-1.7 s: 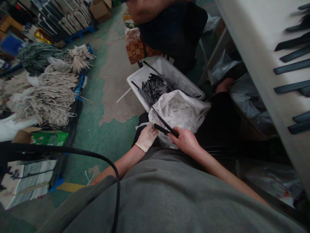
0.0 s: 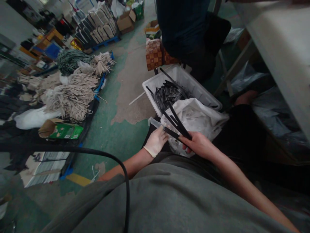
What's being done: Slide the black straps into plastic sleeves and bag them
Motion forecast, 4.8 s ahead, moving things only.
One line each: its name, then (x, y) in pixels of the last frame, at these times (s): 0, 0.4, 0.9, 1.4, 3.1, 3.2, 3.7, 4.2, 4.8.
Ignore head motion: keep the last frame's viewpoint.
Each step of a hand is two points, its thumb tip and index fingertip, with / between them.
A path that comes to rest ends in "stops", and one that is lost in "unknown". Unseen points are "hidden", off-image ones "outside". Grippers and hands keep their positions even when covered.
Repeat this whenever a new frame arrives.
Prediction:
bunch of black straps: (180, 126) (183, 126) (180, 124) (177, 131) (229, 98) (234, 97) (258, 85) (251, 115) (230, 121)
black strap: (171, 133) (174, 133) (173, 131) (168, 128) (207, 130) (200, 120) (176, 54) (200, 78) (200, 78)
clear plastic sleeve: (155, 123) (155, 123) (160, 124) (159, 126) (166, 148) (167, 145) (181, 81) hidden hidden
left hand: (165, 127)/(169, 128) (167, 126)/(170, 127) (172, 128)/(176, 130) (170, 132)/(176, 133) (176, 134)/(176, 145) (172, 130)/(172, 137) (159, 61)/(160, 63) (169, 119)/(169, 117) (179, 136)/(176, 138)
right hand: (176, 136)/(180, 143) (180, 136)/(183, 143) (181, 135)/(184, 141) (178, 136)/(175, 134) (213, 114)/(208, 114) (218, 113)/(213, 111) (251, 96)/(251, 90) (230, 124)/(222, 125) (215, 129)/(211, 130)

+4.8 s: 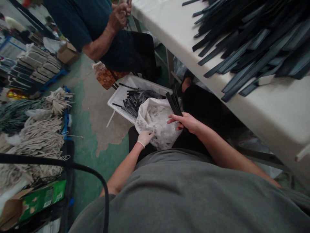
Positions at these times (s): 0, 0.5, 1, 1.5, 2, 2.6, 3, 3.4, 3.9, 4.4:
bunch of black straps: (175, 106) (154, 118) (154, 97) (156, 94) (157, 114) (153, 129) (151, 129) (152, 129) (152, 130) (150, 132)
black strap: hidden hidden hidden hidden hidden (147, 126) (144, 132) (145, 132) (145, 135) (147, 136)
clear plastic sleeve: hidden (146, 132) (153, 127) (157, 132) (84, 129) (127, 133) (125, 133) (124, 133) (125, 128) (129, 130)
left hand: (156, 134)/(155, 136) (145, 132)/(146, 134) (155, 138)/(155, 139) (164, 149)/(162, 154) (28, 121)/(54, 115) (132, 128)/(135, 129) (131, 127)/(134, 127) (132, 127)/(135, 126) (131, 127)/(135, 128) (138, 129)/(139, 129)
right hand: (170, 116)/(169, 118) (152, 128)/(153, 132) (150, 113)/(151, 114) (151, 108)/(155, 110) (156, 121)/(154, 124) (154, 134)/(155, 142) (152, 141)/(158, 147) (153, 141)/(159, 146) stops

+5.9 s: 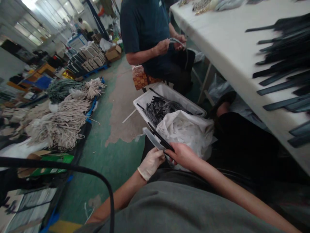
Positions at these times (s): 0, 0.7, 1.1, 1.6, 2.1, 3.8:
bunch of black straps: (162, 140) (166, 140) (171, 137) (181, 141) (180, 135) (231, 99)
black strap: (158, 144) (163, 143) (172, 148) (172, 149) (168, 150) (169, 111)
clear plastic sleeve: (151, 138) (156, 137) (161, 138) (155, 141) (158, 145) (170, 144)
left hand: (161, 149)/(160, 147) (165, 148)/(163, 145) (169, 147)/(168, 145) (162, 145)/(159, 146) (159, 142)/(165, 144) (163, 120)/(164, 128)
right hand: (167, 151)/(170, 155) (170, 149)/(172, 154) (174, 148)/(176, 152) (182, 151)/(176, 147) (178, 149)/(180, 152) (213, 113)/(211, 109)

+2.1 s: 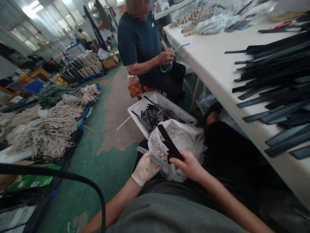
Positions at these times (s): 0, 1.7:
bunch of black straps: (170, 145) (214, 111)
black strap: (159, 161) (160, 121)
clear plastic sleeve: (150, 155) (162, 154)
left hand: (151, 152)/(157, 153) (155, 130)/(156, 138)
right hand: (169, 159)/(171, 163) (200, 123)/(198, 119)

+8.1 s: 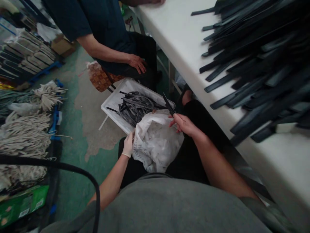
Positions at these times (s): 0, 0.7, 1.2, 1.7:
bunch of black straps: (170, 108) (175, 143) (160, 141) (162, 126)
white bag of plastic sleeves: (157, 140) (156, 141) (153, 159) (150, 161)
left hand: (134, 134)/(136, 132) (154, 143)/(151, 141) (137, 149)/(141, 146) (159, 164)/(160, 149)
right hand: (172, 115)/(168, 118) (173, 151)/(169, 155) (157, 153)/(157, 150) (162, 139)/(162, 141)

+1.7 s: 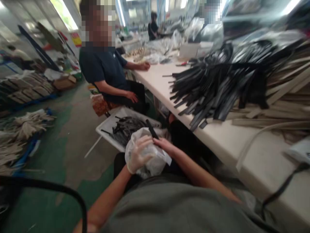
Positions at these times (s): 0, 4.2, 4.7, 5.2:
bunch of black straps: (153, 131) (149, 148) (148, 136) (148, 136)
left hand: (153, 156)/(152, 144) (153, 156)/(156, 166) unknown
right hand: (153, 139)/(153, 143) (149, 156)/(150, 153) (151, 140)/(149, 141) (144, 142)/(147, 144)

